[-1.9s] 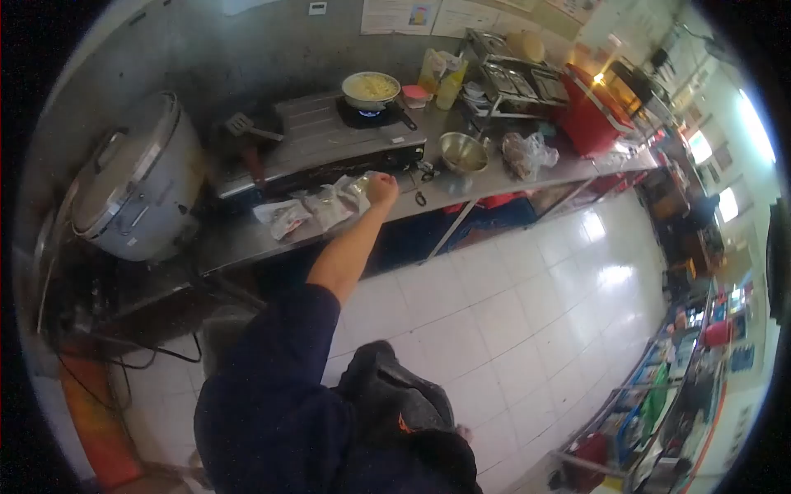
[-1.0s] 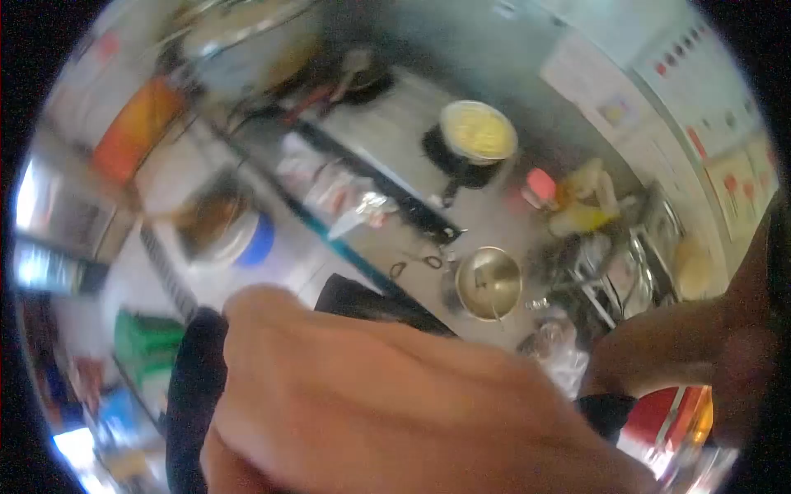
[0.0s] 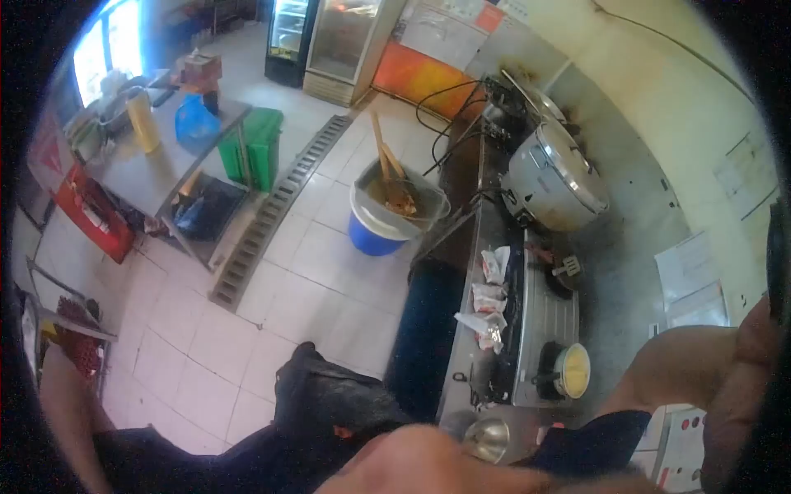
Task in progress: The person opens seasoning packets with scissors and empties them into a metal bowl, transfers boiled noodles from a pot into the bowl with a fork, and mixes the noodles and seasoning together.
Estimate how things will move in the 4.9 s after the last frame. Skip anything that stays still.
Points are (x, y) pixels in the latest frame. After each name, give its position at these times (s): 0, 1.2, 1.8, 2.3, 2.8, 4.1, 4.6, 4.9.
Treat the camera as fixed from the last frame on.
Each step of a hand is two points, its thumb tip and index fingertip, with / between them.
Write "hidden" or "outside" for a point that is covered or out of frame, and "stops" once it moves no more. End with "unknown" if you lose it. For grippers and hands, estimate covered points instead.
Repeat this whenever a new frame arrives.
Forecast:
metal fork: (485, 444) (485, 444) (485, 444) (485, 444) (485, 444) (485, 444) (503, 433) (531, 327)
clear sauce and oil sachet: hidden hidden hidden (508, 310) (516, 335) (511, 341) (517, 315) (524, 298)
silver foil seasoning packet: (493, 333) (493, 333) (504, 334) (515, 335) (506, 365) (512, 355) stops
white and red noodle wrapper: (482, 329) (482, 329) (482, 323) (502, 317) (506, 325) stops
left hand: outside/(374, 462) (481, 208)/(497, 196) (482, 330)/(488, 320) (508, 324)/(508, 320) (514, 335)/(510, 340) (519, 335)/(517, 339) (523, 303)/(520, 310) (530, 285)/(530, 293)
right hand: (603, 366)/(603, 369) (589, 421)/(590, 425) (497, 325)/(498, 327) (523, 338)/(523, 343) (517, 363)/(518, 375) (514, 398)/(515, 402) (504, 430)/(508, 430) (541, 331)/(545, 328)

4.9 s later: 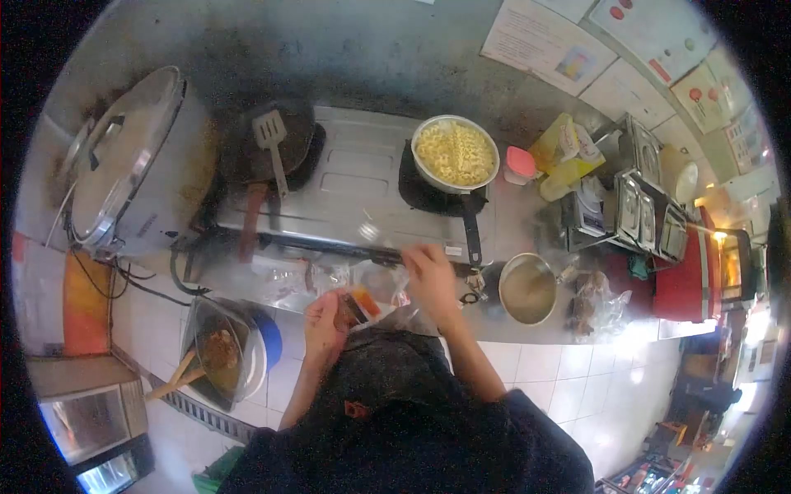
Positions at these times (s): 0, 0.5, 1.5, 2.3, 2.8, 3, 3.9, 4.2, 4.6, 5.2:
black-handled scissors: (467, 296) (467, 296) (459, 302) (451, 334) (456, 332) (450, 328) stops
metal fork: (389, 246) (386, 220) stops
clear sauce and oil sachet: (360, 308) (347, 304) (359, 290) (388, 288) (418, 291) (420, 292) (426, 299) (429, 303) (431, 309) (415, 308)
left hand: (333, 294)/(346, 290) (335, 285)/(342, 282) (358, 292)/(355, 274) (385, 297)/(385, 279) (420, 303)/(417, 273) (424, 307)/(421, 274) (430, 310)/(431, 276) (433, 317)/(435, 281) (434, 325)/(439, 290) (413, 326)/(421, 303)
right hand: (412, 263)/(407, 253) (359, 286)/(363, 292) (443, 317)/(458, 305) (451, 348)/(449, 338) (442, 355)/(474, 337) (441, 351)/(471, 333) (433, 342)/(466, 334) (435, 340)/(465, 334) (439, 340)/(461, 334) (439, 329)/(455, 331)

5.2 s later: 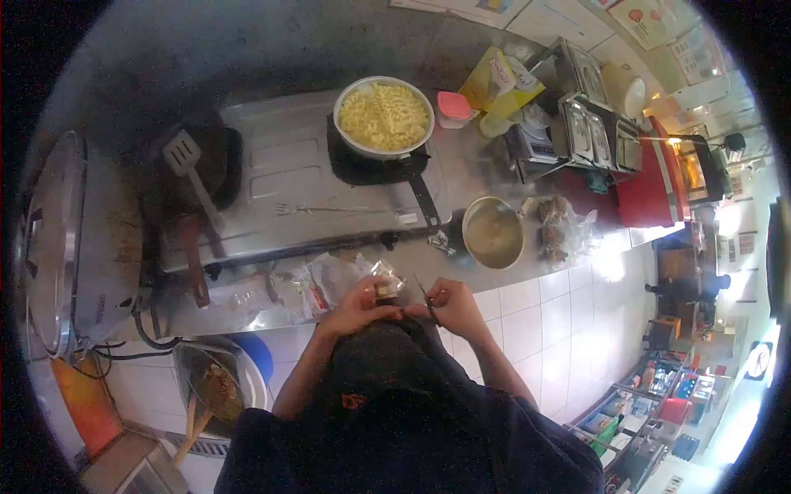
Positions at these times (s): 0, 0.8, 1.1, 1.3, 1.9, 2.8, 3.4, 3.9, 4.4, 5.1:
black-handled scissors: (428, 300) (425, 274) (425, 267) stops
clear sauce and oil sachet: (387, 291) (456, 268) (497, 243) (498, 246) (495, 242) (496, 239) (507, 230) (500, 236) (501, 243) (354, 277)
left hand: (390, 311)/(391, 285) (456, 265)/(452, 247) (496, 245)/(493, 241) (500, 247)/(495, 237) (507, 245)/(504, 237) (509, 235)/(515, 238) (519, 222)/(528, 228) (514, 230)/(522, 234) (502, 234)/(508, 236) (362, 323)/(352, 329)
right hand: (418, 307)/(435, 303) (478, 282)/(475, 274) (510, 251)/(503, 248) (509, 242)/(499, 247) (500, 243)/(491, 247) (509, 245)/(501, 251) (524, 237)/(524, 243) (510, 246)/(503, 252) (511, 247)/(507, 251) (379, 276)/(373, 269)

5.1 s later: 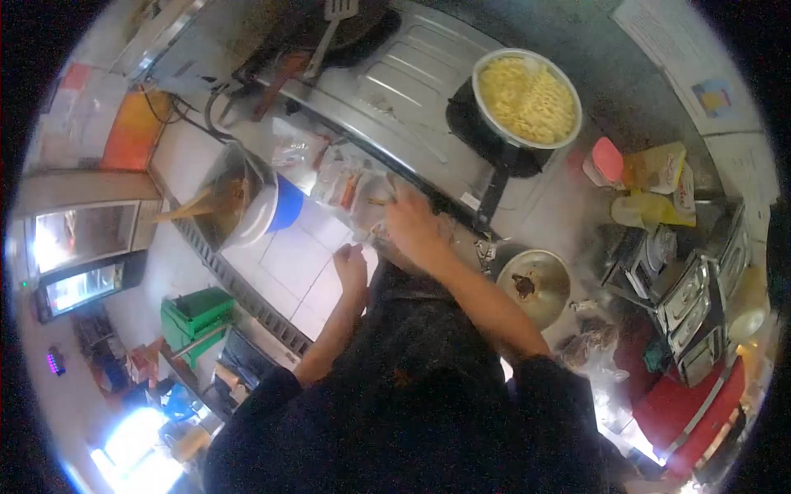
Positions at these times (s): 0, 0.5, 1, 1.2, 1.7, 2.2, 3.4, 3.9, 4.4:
clear sauce and oil sachet: hidden hidden hidden hidden hidden (324, 167) (344, 201) (314, 220) (321, 202)
silver foil seasoning packet: (408, 236) (402, 237) (424, 248) (429, 255) (445, 237) stops
silver foil seasoning packet: hidden hidden hidden hidden hidden (357, 191) (386, 196) stops
white and red noodle wrapper: (339, 182) (339, 182) (339, 182) (339, 182) (324, 169) (325, 178) (340, 171) stops
left hand: (358, 246)/(349, 244) (362, 242)/(363, 241) (412, 258)/(412, 244) (383, 236)/(376, 219) (323, 189)/(313, 184) (316, 182)/(312, 179) (337, 211)/(352, 202) (331, 198)/(328, 195) (322, 196)/(341, 168)
right hand: (395, 219)/(399, 209) (419, 235)/(422, 228) (416, 256)/(433, 238) (426, 255)/(441, 238) (326, 169)/(331, 163) (331, 163)/(339, 155) (366, 201)/(367, 206) (321, 215)/(329, 225) (326, 196)/(332, 213)

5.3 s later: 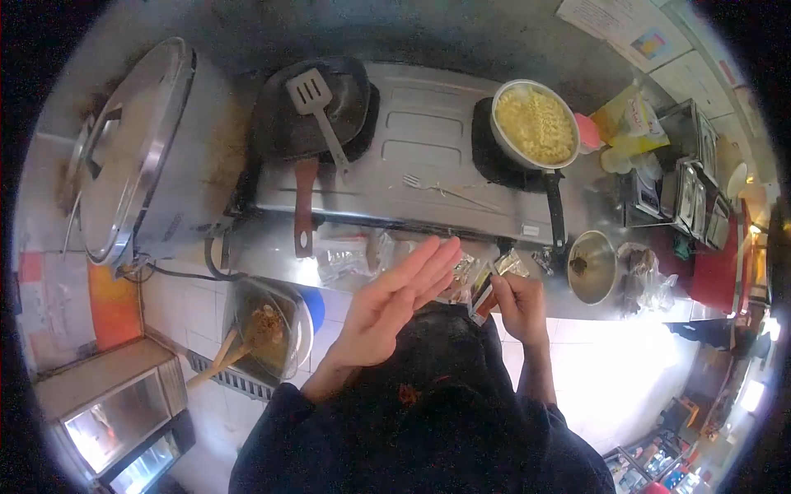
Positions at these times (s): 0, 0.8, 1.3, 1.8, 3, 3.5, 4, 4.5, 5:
black-handled scissors: (525, 283) (525, 283) (525, 283) (523, 287) (625, 326) (619, 318) (621, 323) (650, 333) (647, 331)
clear sauce and oil sachet: (486, 296) (478, 295) (466, 290) (468, 280) (598, 295) (599, 300) (600, 307) (625, 300) (638, 301)
left hand: (416, 289)/(437, 238) (408, 309)/(446, 273) (442, 287)/(461, 289) (458, 277)/(468, 280) (597, 308)/(597, 292) (605, 312)/(604, 297) (605, 309)/(599, 292) (625, 309)/(624, 288) (641, 315)/(639, 284)
right hand: (494, 279)/(495, 300) (489, 284)/(489, 302) (462, 302)/(463, 298) (524, 296)/(534, 284) (605, 347)/(619, 332) (606, 330)/(624, 321) (607, 335)/(624, 328) (640, 341)/(664, 319) (643, 358)/(658, 336)

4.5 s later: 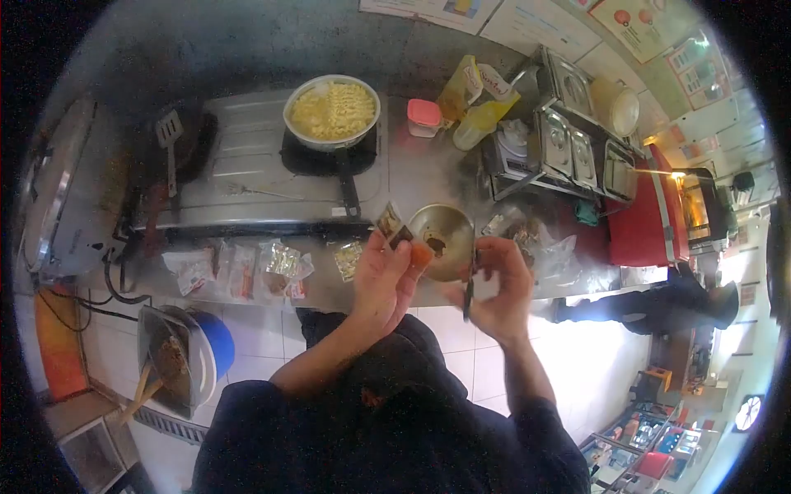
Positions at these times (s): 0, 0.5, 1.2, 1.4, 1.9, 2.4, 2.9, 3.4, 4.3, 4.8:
black-handled scissors: (471, 274) (466, 272) (458, 267) (455, 267) (441, 277) (384, 296) (367, 277) (363, 269) (380, 253) (380, 253)
clear sauce and oil sachet: (403, 236) (417, 230) (414, 236) (419, 242) (415, 261) (377, 285) (313, 303) (330, 282) (448, 245) (447, 246)
left hand: (401, 245)/(400, 223) (428, 247)/(415, 211) (431, 250)/(413, 216) (436, 261)/(420, 222) (427, 279)/(416, 243) (379, 295)/(372, 268) (320, 309)/(319, 292) (329, 283)/(333, 266) (438, 259)/(440, 249) (443, 253)/(440, 245)
right hand: (443, 283)/(477, 246) (461, 307)/(478, 272) (451, 298)/(471, 275) (448, 296)/(467, 276) (430, 304)/(451, 282) (374, 311)/(396, 293) (369, 287)/(378, 271) (370, 275)/(371, 265) (447, 249)/(438, 255) (443, 257)/(435, 266)

